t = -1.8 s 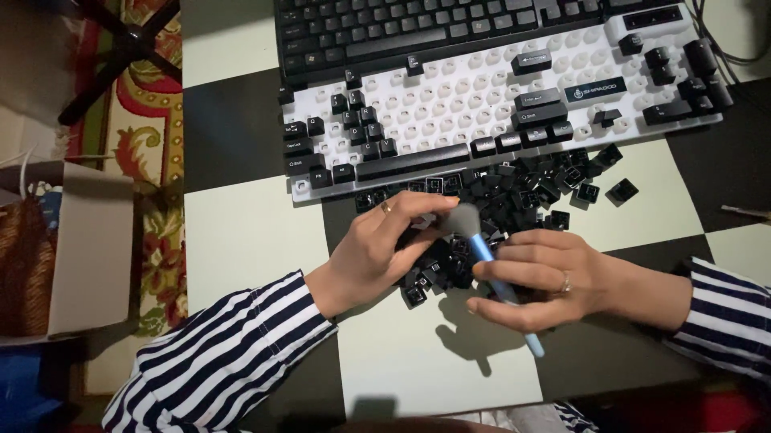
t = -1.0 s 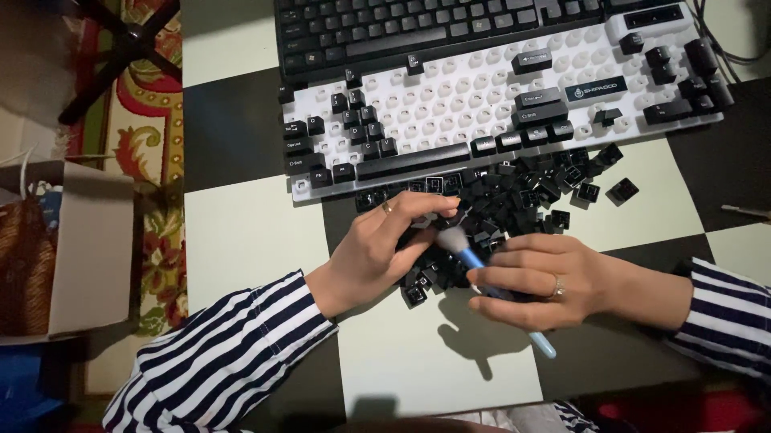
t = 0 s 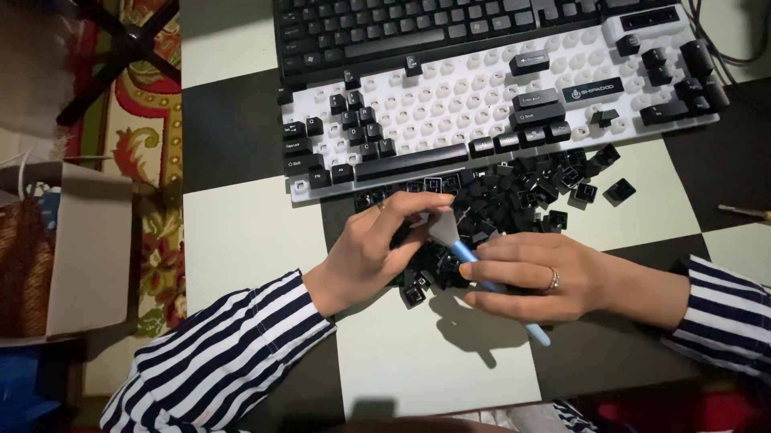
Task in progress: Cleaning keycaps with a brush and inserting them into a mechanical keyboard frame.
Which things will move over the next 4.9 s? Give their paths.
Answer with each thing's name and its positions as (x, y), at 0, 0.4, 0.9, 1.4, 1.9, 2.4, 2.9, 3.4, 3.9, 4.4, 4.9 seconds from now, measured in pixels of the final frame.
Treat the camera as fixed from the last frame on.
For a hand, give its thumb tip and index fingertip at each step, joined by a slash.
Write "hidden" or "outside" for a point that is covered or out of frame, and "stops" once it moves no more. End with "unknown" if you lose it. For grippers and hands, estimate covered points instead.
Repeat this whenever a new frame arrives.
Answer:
blue-handled makeup brush: (488, 278) (487, 281) (493, 279) (493, 281) (492, 282) (488, 279) (537, 263) (519, 205) (449, 59) (424, 49) (426, 39)
black keycap: (435, 216) (436, 219) (437, 221) (441, 220) (445, 220) (438, 219) (448, 216) (433, 197) (376, 82) (364, 71) (367, 69)
left hand: (426, 235)/(442, 197) (428, 236)/(443, 198) (436, 238)/(448, 199) (436, 239)/(449, 196) (437, 236)/(447, 196) (434, 232)/(445, 196) (440, 234)/(442, 192) (424, 215)/(417, 158) (372, 158)/(327, 61) (366, 156)/(329, 73) (372, 164)/(341, 85)
right hand: (482, 295)/(471, 291) (483, 302)/(475, 293) (487, 293)/(473, 294) (489, 294)/(473, 298) (488, 294)/(474, 298) (485, 292)/(472, 298) (495, 272)/(484, 279) (452, 207)/(453, 182) (395, 100)/(391, 65) (379, 83)/(378, 56) (378, 73)/(375, 41)

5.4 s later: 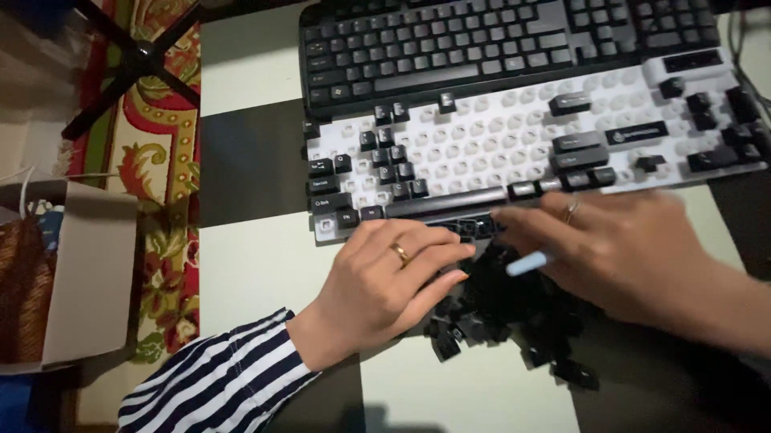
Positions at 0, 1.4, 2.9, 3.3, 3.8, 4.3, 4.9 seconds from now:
blue-handled makeup brush: (572, 244) (575, 373) (531, 332) (532, 329) (535, 326) (530, 325) (536, 318)
black keycap: hidden (454, 234) (485, 261) stops
left hand: (454, 278)/(463, 247) (443, 240)/(447, 214) (477, 269)/(488, 238) stops
right hand: (542, 259)/(504, 209) (536, 426)/(513, 379) (513, 347)/(499, 347) (514, 349)/(499, 346) (514, 348)/(501, 341) (515, 345)/(507, 344) (518, 339)/(506, 334)

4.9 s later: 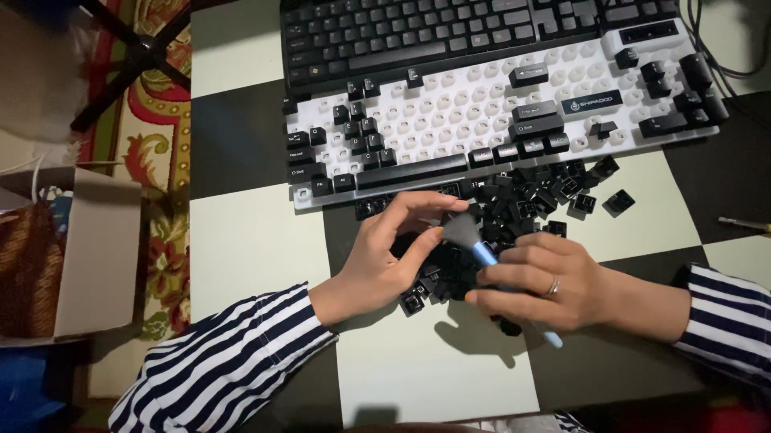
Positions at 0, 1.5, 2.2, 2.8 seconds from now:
blue-handled makeup brush: (502, 278) (498, 285) (495, 293) (497, 297)
right hand: (488, 300)/(473, 293) (489, 305)/(474, 298) (489, 308)/(473, 303) (488, 306)/(475, 310)

